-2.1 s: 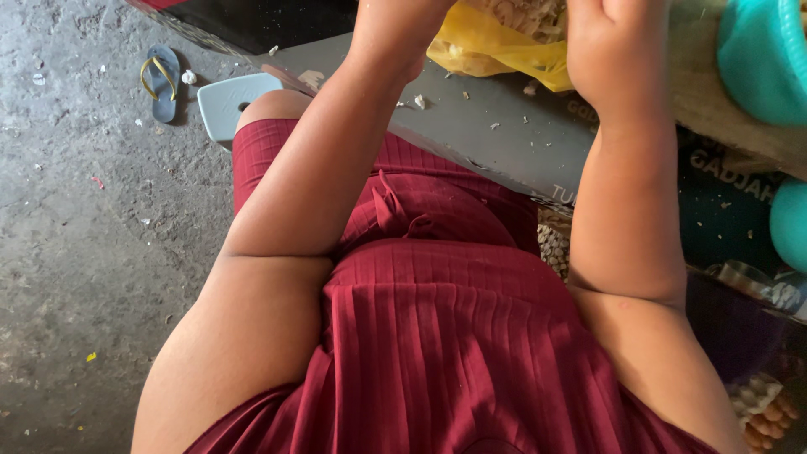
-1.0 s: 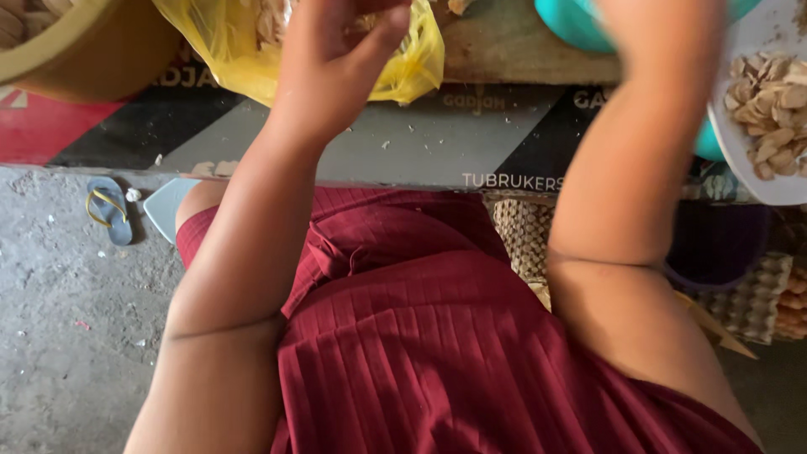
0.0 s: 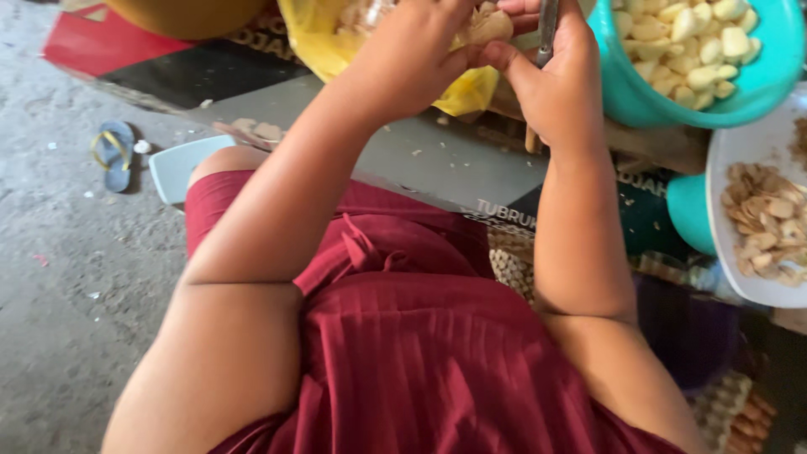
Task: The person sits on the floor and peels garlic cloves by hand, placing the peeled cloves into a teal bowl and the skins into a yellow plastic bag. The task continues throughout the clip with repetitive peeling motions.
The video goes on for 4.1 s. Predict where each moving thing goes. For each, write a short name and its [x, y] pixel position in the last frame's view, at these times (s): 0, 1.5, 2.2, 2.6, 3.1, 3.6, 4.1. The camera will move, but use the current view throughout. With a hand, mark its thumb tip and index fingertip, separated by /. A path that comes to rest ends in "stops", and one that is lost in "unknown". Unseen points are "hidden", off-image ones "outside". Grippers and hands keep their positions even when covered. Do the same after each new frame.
small knife with wooden handle: [546, 44] [496, 70] [503, 86] [467, 63] [409, 27] outside outside
papery garlic bulb: [488, 26] hidden hidden hidden outside stops
left hand: [489, 51]/[478, 2] [494, 7]/[493, 8] [508, 21]/[503, 23] unknown
right hand: [484, 44]/[510, 11] outside/[524, 7] outside [493, 11]/outside outside outside outside

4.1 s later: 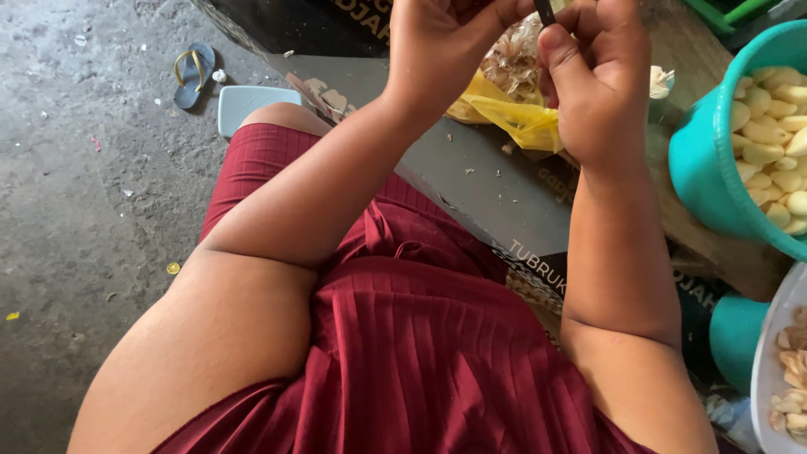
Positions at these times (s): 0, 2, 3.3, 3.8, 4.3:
small knife with wooden handle: [545, 13] hidden [521, 24] [535, 21] hidden
left hand: [520, 0]/outside [519, 7]/[529, 3] [489, 2]/[500, 1] unknown
right hand: [550, 31]/[557, 25] [549, 8]/[548, 22] [529, 38]/[527, 30] [543, 23]/[534, 36] [568, 1]/[562, 38]

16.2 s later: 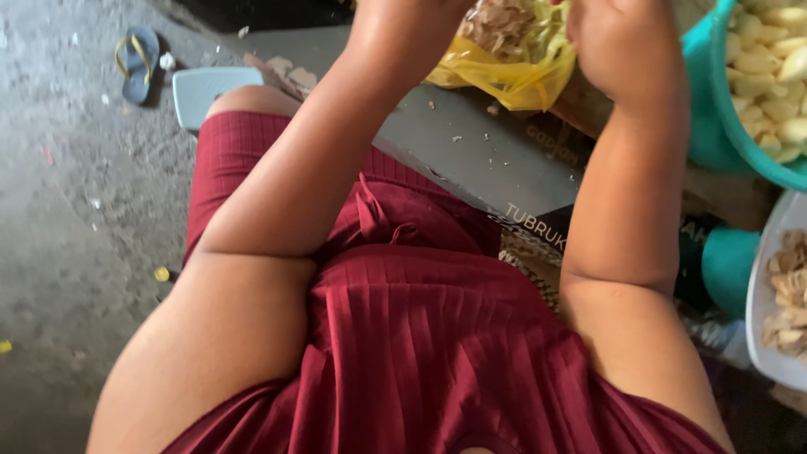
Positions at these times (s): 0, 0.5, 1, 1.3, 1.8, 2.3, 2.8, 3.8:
small knife with wooden handle: hidden [628, 16] [559, 2] outside outside outside outside hidden
garlic clove: hidden hidden [544, 16] outside outside outside outside hidden
right hand: outside/[570, 5] [604, 7]/[604, 4] [698, 16]/[675, 37] [532, 19]/outside [518, 9]/outside [521, 4]/outside outside outside

